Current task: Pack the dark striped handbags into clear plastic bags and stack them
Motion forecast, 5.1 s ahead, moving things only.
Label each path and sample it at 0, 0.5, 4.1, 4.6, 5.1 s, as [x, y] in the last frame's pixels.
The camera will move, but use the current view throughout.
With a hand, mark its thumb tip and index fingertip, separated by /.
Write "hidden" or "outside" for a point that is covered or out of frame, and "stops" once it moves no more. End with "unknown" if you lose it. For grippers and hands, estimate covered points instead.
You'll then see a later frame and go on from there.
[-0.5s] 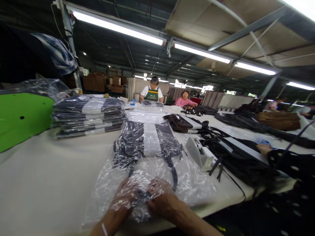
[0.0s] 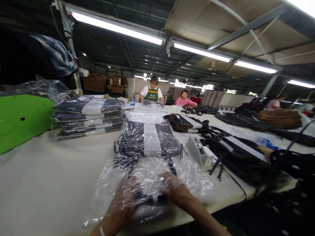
left hand: [140, 197]/[141, 189] [154, 206]/[166, 192] unknown
right hand: [161, 191]/[157, 179] [156, 183]/[155, 188] [154, 180]/[152, 183] [153, 180]/[152, 174] unknown

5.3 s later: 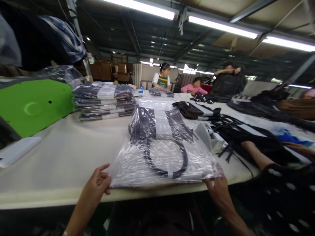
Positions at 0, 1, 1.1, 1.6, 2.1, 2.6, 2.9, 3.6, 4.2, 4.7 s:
clear plastic bag: [164, 146] [166, 144] [165, 143] stops
left hand: [113, 175]/[108, 166] [127, 148]/[124, 142] [130, 136]/[129, 131] [137, 128]/[137, 130] [138, 129]/[137, 137] [143, 132]/[141, 133] [153, 133]/[151, 133] stops
right hand: [205, 174]/[209, 164] [128, 167]/[127, 153] [138, 151]/[135, 153] [139, 150]/[136, 155] [151, 133]/[151, 135] [161, 133]/[160, 135] [162, 133]/[161, 135] [185, 131]/[184, 131] [217, 135]/[218, 139] [223, 137]/[225, 140]

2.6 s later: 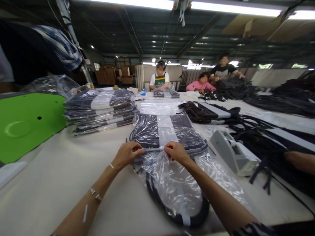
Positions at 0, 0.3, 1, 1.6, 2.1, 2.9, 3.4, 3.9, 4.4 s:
clear plastic bag: [170, 160] [170, 159] [170, 159] [171, 157] [171, 158] [169, 160] [169, 156] [167, 153] [170, 156]
piece of clear tape: hidden hidden hidden [246, 151] [256, 158] [166, 149] [163, 150] [164, 151] hidden
left hand: [143, 150]/[141, 150] [156, 149]/[154, 148] [158, 148]/[154, 150] [159, 148]/[153, 150] [159, 148]/[154, 150] [158, 151]/[155, 150] [158, 150]/[155, 150] [156, 151]/[154, 150] [135, 143]/[128, 136]
right hand: [167, 150]/[165, 151] [168, 149]/[167, 150] [198, 147]/[197, 146] [245, 151]/[248, 157] [260, 158]/[263, 162] [167, 154]/[166, 145] [166, 150]/[169, 149] [169, 152]/[175, 150] [197, 136]/[201, 133]

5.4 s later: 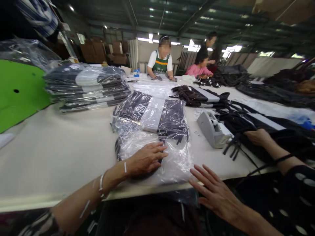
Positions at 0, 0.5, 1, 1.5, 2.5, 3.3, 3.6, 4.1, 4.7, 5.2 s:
clear plastic bag: [152, 134] [148, 133] [146, 129] [146, 129] stops
piece of clear tape: hidden hidden hidden hidden hidden hidden hidden [226, 143] [150, 131] [144, 121]
left hand: [160, 165]/[168, 157] [153, 167]/[157, 167] [145, 164]/[146, 158] [145, 127]/[145, 128] [143, 127]/[143, 129] stops
right hand: [199, 195]/[189, 181] [166, 139]/[165, 142] [148, 130]/[150, 132] [143, 129]/[146, 126] [168, 131]/[169, 130] [229, 130]/[229, 137] unknown

